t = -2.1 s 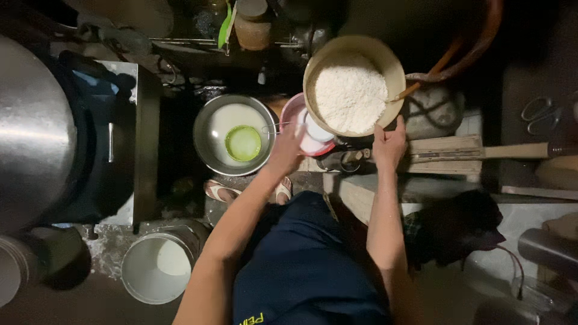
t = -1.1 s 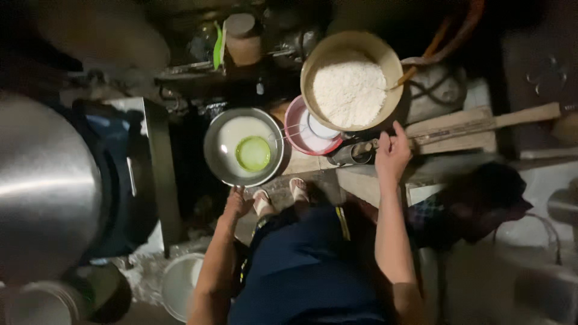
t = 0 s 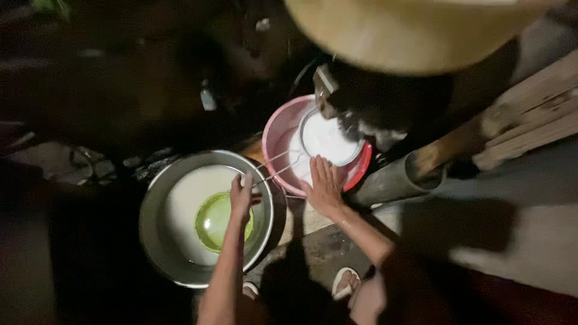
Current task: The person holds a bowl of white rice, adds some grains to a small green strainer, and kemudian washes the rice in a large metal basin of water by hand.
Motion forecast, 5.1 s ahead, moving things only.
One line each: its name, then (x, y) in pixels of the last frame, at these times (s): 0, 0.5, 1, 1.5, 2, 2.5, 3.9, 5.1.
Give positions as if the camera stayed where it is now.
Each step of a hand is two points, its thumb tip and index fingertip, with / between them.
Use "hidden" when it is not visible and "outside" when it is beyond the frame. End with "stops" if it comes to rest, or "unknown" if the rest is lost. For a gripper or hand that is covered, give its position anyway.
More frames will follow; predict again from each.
left hand: (251, 176)/(239, 179) (252, 164)/(254, 170) (254, 160)/(256, 165) (261, 167)/(259, 170) (283, 187)/(280, 166) (279, 189)/(280, 167) (279, 187)/(278, 169) (264, 168)/(257, 163)
right hand: (301, 186)/(313, 163) (306, 169)/(319, 147) (311, 170)/(327, 148) (312, 173)/(326, 151) (313, 175)/(323, 154) (315, 166)/(329, 148) (318, 167)/(320, 164) (324, 163)/(319, 170)

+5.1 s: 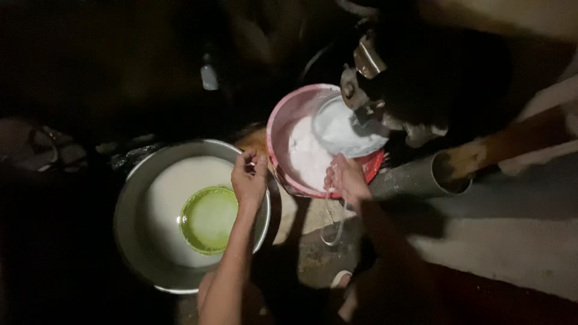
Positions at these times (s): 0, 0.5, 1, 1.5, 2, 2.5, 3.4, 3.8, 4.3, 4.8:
metal sieve with wire handle: (350, 126) (342, 122) (344, 123) (336, 130) (339, 112) stops
left hand: (265, 161)/(255, 157) (269, 159)/(261, 156) (269, 161)/(261, 157) (272, 162)/(264, 157) (307, 193)/(293, 175) (298, 201)/(291, 184) (290, 199)/(286, 180) (292, 198)/(285, 182) (290, 195)/(285, 178) (293, 197)/(287, 171)
right hand: (338, 158)/(332, 167) (331, 154)/(327, 164) (335, 156)/(330, 168) (330, 165)/(328, 174) (331, 147)/(320, 156) (311, 161)/(307, 160) (311, 193)/(328, 161) (295, 217)/(303, 198) (275, 116)/(276, 101) (302, 169)/(312, 152)

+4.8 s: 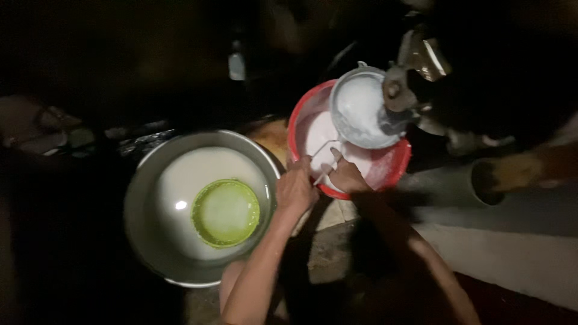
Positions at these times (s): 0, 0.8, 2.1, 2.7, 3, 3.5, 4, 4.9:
metal sieve with wire handle: (369, 108) (373, 124) (365, 129) (366, 129) (370, 127) (372, 127) (368, 128) (349, 142)
small green plastic strainer: (226, 213) (226, 213) (226, 213) (226, 213) (226, 213) (226, 213) (226, 213) (207, 220)
left hand: (315, 196)/(310, 168) (310, 201)/(308, 183) (283, 179)/(285, 159) (277, 178)/(261, 142) (275, 147)/(272, 146) (283, 144)/(281, 142) (272, 149)/(267, 155) (197, 250)/(198, 248)
right hand: (321, 166)/(331, 149) (344, 177)/(357, 154) (352, 174)/(353, 163) (366, 167)/(362, 168) (383, 158)/(391, 141) (352, 167)/(366, 145) (395, 209)/(392, 222) (242, 213)/(249, 208)

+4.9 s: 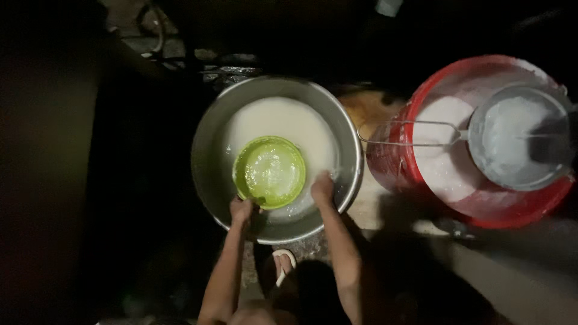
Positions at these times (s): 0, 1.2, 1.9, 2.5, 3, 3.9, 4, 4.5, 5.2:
small green plastic strainer: (270, 172) (298, 115) (293, 152) (309, 152) (267, 159) (330, 173) (331, 167) (299, 142) (279, 158)
large metal basin: (276, 161) (278, 151) (269, 186) (269, 189) (267, 190) (276, 186) (277, 187) (275, 183) (280, 187)
left hand: (253, 199)/(254, 197) (223, 205)/(216, 213) (234, 262)/(222, 259) (233, 258)/(219, 251) (231, 253)/(219, 245) (217, 228)/(211, 227) (222, 230)/(211, 222) (224, 226)/(209, 222) (227, 233)/(211, 229)
right hand: (308, 178)/(315, 176) (299, 132)/(324, 111) (297, 185)/(313, 150) (304, 165)/(334, 143) (299, 157)/(297, 155) (320, 189)/(358, 168) (322, 177)/(359, 161) (316, 142)/(333, 134) (308, 165)/(309, 161)

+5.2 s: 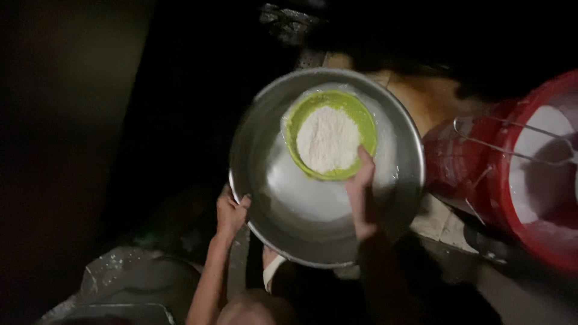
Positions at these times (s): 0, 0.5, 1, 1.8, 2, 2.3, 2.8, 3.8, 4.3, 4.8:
small green plastic strainer: (330, 135) (384, 169) (363, 131) (342, 145) (349, 142) (349, 141) (384, 168) (343, 123) (338, 139) (393, 165)
left hand: (256, 199)/(239, 190) (249, 200)/(244, 193) (254, 200)/(238, 190) (249, 202)/(243, 192) (251, 202)/(245, 193) (251, 201)/(246, 194) (248, 201)/(244, 192) (257, 206)/(250, 201) stops
right hand: (361, 151)/(360, 147) (402, 171)/(424, 168) (382, 135)/(398, 134) (384, 154)/(367, 150) (394, 150)/(366, 149) (388, 150)/(380, 153) (409, 166)/(428, 164) (375, 131)/(380, 132) (375, 147)/(366, 139) (407, 173)/(432, 170)

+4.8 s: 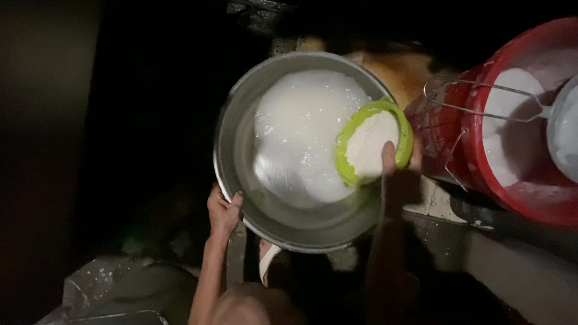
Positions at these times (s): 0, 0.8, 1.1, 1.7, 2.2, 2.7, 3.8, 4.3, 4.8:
small green plastic strainer: (373, 143) (314, 113) (314, 127) (334, 120) (322, 121) (347, 141) (358, 178) (353, 157) (365, 173)
left hand: (239, 199)/(234, 192) (244, 198)/(236, 195) (240, 199)/(234, 190) (240, 199)/(233, 193) (243, 196)/(234, 195) (272, 171)/(248, 142) (333, 124)/(335, 113) (357, 150)/(356, 141) (322, 128)/(296, 105)
right hand: (387, 148)/(411, 143) (347, 120)/(347, 118) (348, 129)/(340, 126) (378, 123)/(366, 130) (352, 132)/(345, 127) (375, 138)/(383, 149) (393, 197)/(403, 194) (380, 175)/(401, 174) (392, 185)/(406, 188)

